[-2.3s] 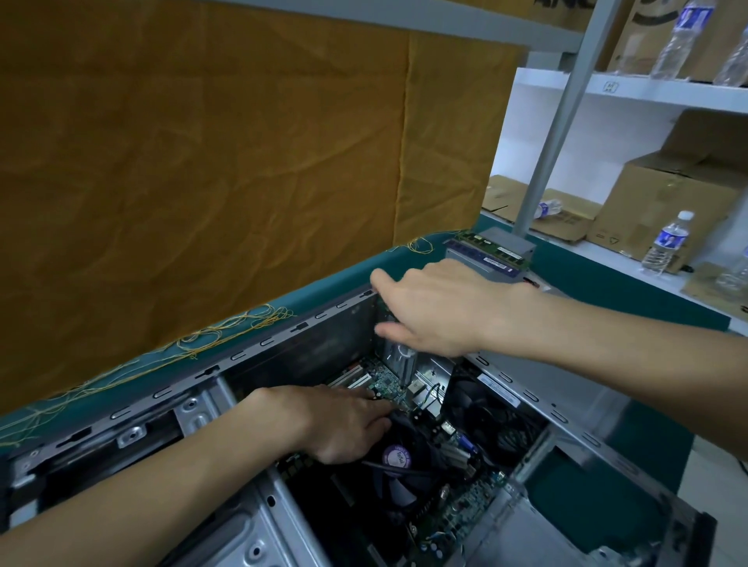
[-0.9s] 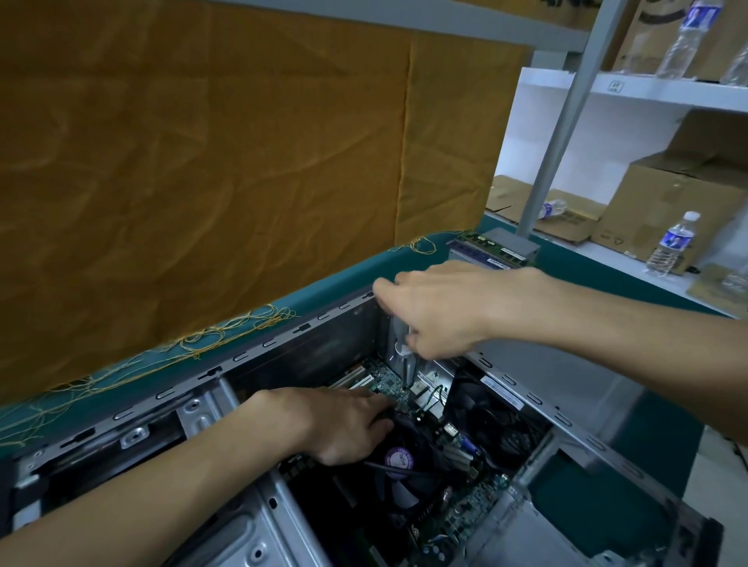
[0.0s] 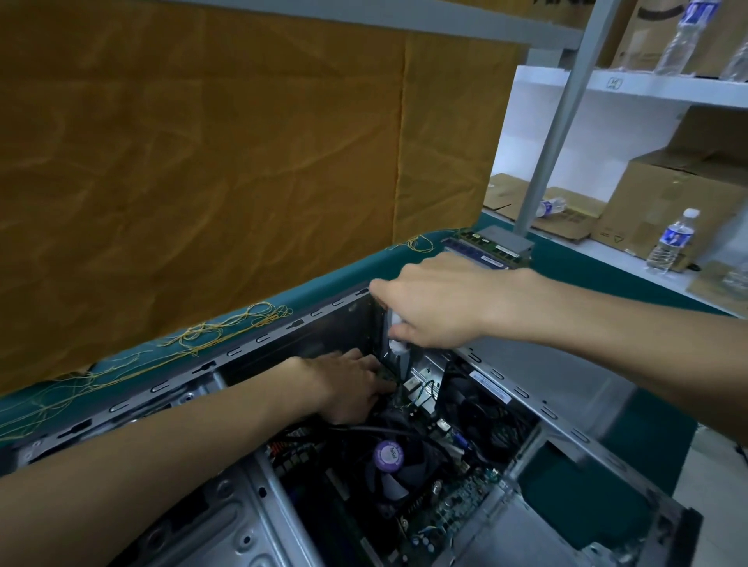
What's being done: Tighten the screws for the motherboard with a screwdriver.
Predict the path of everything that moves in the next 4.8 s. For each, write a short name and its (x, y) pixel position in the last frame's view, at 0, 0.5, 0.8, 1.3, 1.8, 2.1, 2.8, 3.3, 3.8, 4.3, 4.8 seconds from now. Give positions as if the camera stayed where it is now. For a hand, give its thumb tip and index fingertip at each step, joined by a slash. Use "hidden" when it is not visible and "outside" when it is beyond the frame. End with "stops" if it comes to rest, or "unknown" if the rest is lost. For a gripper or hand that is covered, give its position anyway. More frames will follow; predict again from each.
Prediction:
grey and white screwdriver: (400, 345) (397, 346) (396, 347) (400, 345) (397, 350) (401, 351) (505, 262) (454, 326) (443, 318) (505, 279) (540, 364)
small screw: hidden hidden hidden hidden hidden hidden hidden hidden hidden (457, 283) (457, 264)
left hand: (383, 393)/(399, 379) (383, 400)/(400, 383) (384, 400)/(401, 381) (385, 398)/(401, 382) (384, 397)/(401, 382) (384, 399)/(401, 383) (385, 331)/(406, 338) (422, 321)/(429, 314) (421, 321)/(429, 311) (451, 287)/(456, 269) (445, 274)/(454, 263)
right hand: (386, 322)/(397, 303) (388, 323)/(390, 305) (383, 327)/(394, 306) (394, 327)/(396, 305) (378, 337)/(399, 308) (376, 324)/(414, 311) (520, 281)/(494, 279) (459, 338)/(450, 333) (449, 324)/(446, 332) (456, 281)/(453, 285) (508, 350)/(514, 351)

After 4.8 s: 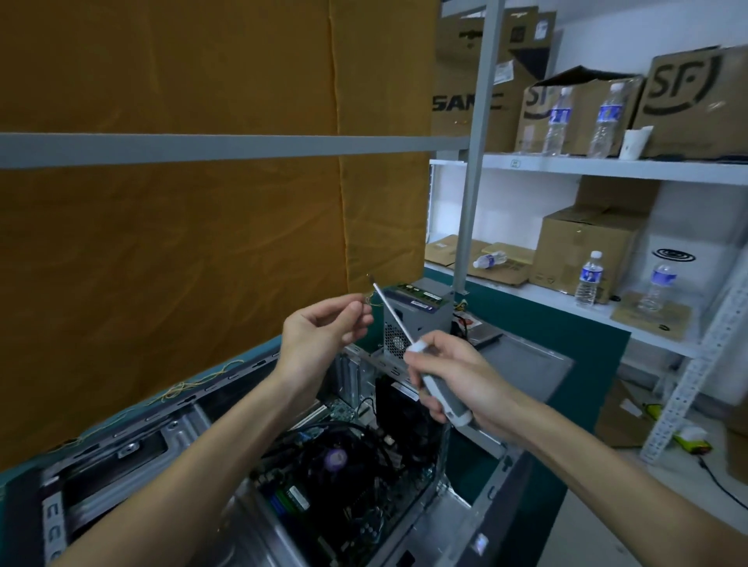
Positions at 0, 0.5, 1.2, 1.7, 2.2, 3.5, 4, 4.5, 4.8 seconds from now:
grey and white screwdriver: (425, 362) (439, 378) (480, 405) (457, 387) (434, 416) (419, 432) (422, 435) (429, 445) (426, 442)
small screw: (366, 302) (368, 308) (387, 357) (393, 455) hidden hidden hidden hidden hidden
left hand: (358, 308)/(364, 301) (360, 309)/(371, 307) (379, 354)/(387, 352) (388, 461)/(396, 451) (399, 465)/(416, 476) (386, 455)/(404, 464) (363, 459)/(388, 462) (370, 471)/(371, 435) (369, 472)/(368, 428)
right hand: (402, 354)/(410, 357) (417, 379)/(426, 379) (458, 390)/(449, 398) (450, 382)/(459, 355) (417, 417)/(429, 399) (406, 422)/(415, 404) (421, 440)/(409, 421) (382, 414)/(393, 383) (387, 404)/(390, 372)

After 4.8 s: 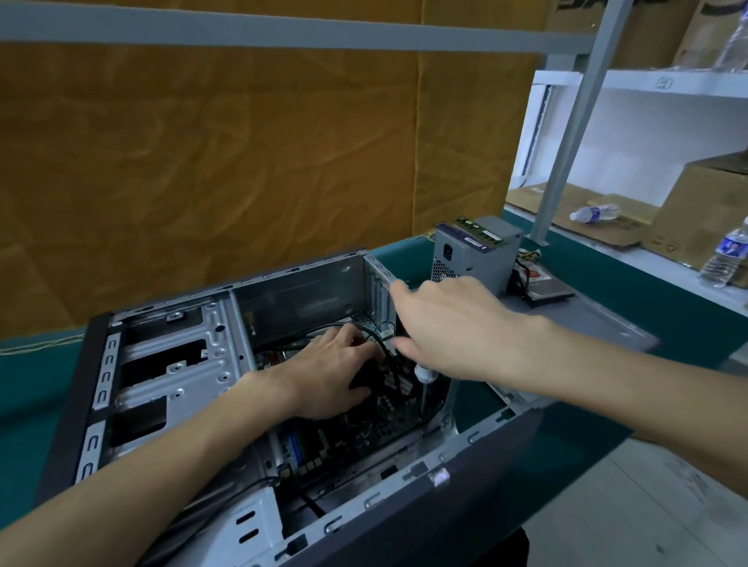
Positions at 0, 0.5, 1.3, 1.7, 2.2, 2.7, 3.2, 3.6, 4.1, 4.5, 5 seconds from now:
grey and white screwdriver: (425, 374) (426, 362) (415, 361) (422, 369) stops
left hand: (371, 389)/(381, 351) (373, 389)/(378, 356) (372, 398)/(377, 340) (370, 400)/(378, 342) (392, 400)/(411, 382) (396, 402)/(418, 401) (373, 416)/(411, 411) (378, 417)/(400, 421) (384, 412)/(428, 417) (384, 410)/(426, 419) (386, 408)/(427, 411)
right hand: (394, 329)/(404, 299) (414, 356)/(408, 316) (405, 341)/(397, 306) (394, 342)/(401, 299) (393, 336)/(398, 295) (393, 340)/(406, 306) (390, 329)/(406, 306) (416, 347)/(405, 315) (390, 345)/(399, 309) (405, 335)/(397, 311) (414, 351)/(398, 319)

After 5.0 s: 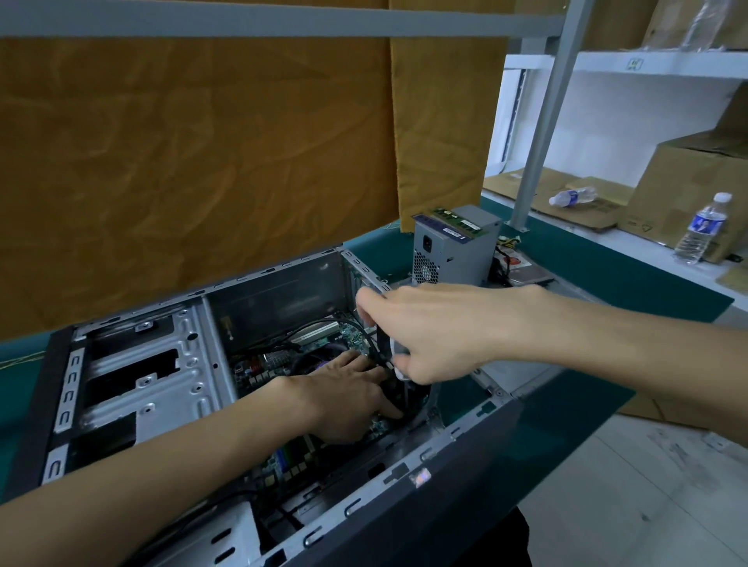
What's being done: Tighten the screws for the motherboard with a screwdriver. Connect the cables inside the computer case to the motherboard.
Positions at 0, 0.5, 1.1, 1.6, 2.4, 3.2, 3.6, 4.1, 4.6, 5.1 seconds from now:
grey and white screwdriver: (401, 367) (406, 364) (412, 308) (475, 303) hidden hidden hidden hidden hidden hidden
open computer case: (283, 399) (283, 399) (283, 399) (283, 399) (284, 399) (257, 401) (252, 398) (272, 396) (291, 397) (303, 392)
black cable with white tag: (208, 507) (208, 507) (208, 507) (208, 507) (208, 507) (208, 507) (208, 507) (208, 507) (208, 507) outside
left hand: (370, 406)/(412, 406) (373, 407)/(413, 402) (377, 406)/(411, 406) (356, 365)/(382, 370) (270, 359)/(272, 323) (227, 357)/(220, 288) (215, 345)/(241, 279) (254, 318)/(275, 281) (231, 318)/(248, 306) (70, 339)/(117, 325)
right hand: (393, 349)/(376, 317) (398, 347)/(384, 319) (388, 270)/(418, 274) (471, 320)/(482, 338) (381, 267)/(391, 282) (346, 269)/(374, 251) (334, 283)/(347, 255) (386, 294)/(382, 297) (375, 297)/(378, 271) (367, 306)/(371, 280)

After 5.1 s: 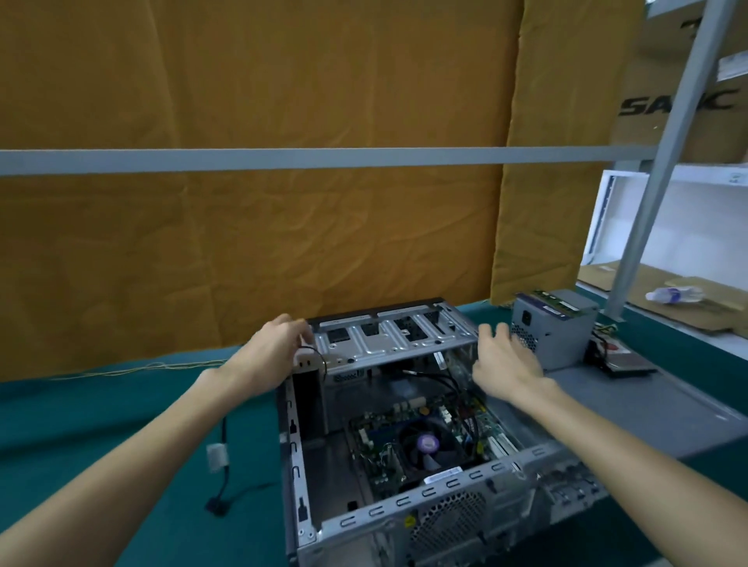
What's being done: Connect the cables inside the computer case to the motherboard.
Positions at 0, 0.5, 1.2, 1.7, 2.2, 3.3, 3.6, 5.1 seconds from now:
black cable with white tag: (224, 427) (371, 338) (469, 300) (457, 335) (438, 375) (435, 394) (435, 365) (477, 333)
left hand: (282, 346)/(308, 342) (404, 291)/(410, 282) (451, 319)/(451, 332) (443, 305)/(446, 327) (398, 391)/(395, 399) (433, 376)/(423, 404) (427, 370)/(417, 390) (470, 337)/(481, 335)
right hand: (480, 359)/(484, 338) (364, 326)/(365, 319) (495, 273)/(490, 280) (471, 346)/(471, 354) (451, 361)/(455, 385) (488, 340)/(490, 331) (500, 330)/(504, 335) (471, 335)/(467, 335)

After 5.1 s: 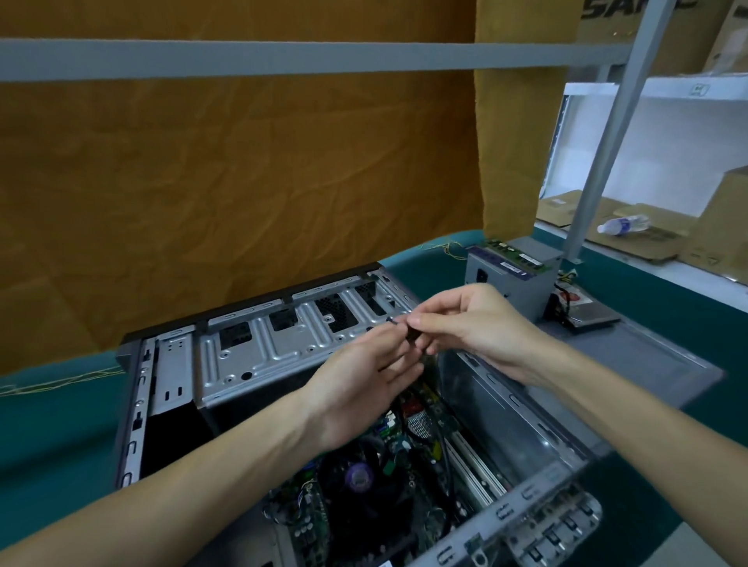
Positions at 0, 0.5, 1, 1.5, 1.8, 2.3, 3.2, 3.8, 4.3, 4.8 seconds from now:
black cable with white tag: (411, 334) (417, 371) (423, 353) (411, 343) (410, 346) (411, 368) (405, 362) stops
left hand: (407, 328)/(423, 322) (420, 369)/(425, 380) (422, 344)/(436, 348) (413, 324)/(423, 337) (416, 331)/(425, 340) (426, 369)/(414, 381) (425, 360)/(417, 369) (420, 364)/(419, 373) stops
right hand: (410, 323)/(404, 324) (412, 302)/(405, 296) (423, 309)/(412, 304) (402, 319)/(403, 326) (412, 340)/(402, 335) (434, 331)/(424, 315) (431, 304)/(424, 304) (430, 305)/(424, 312) stops

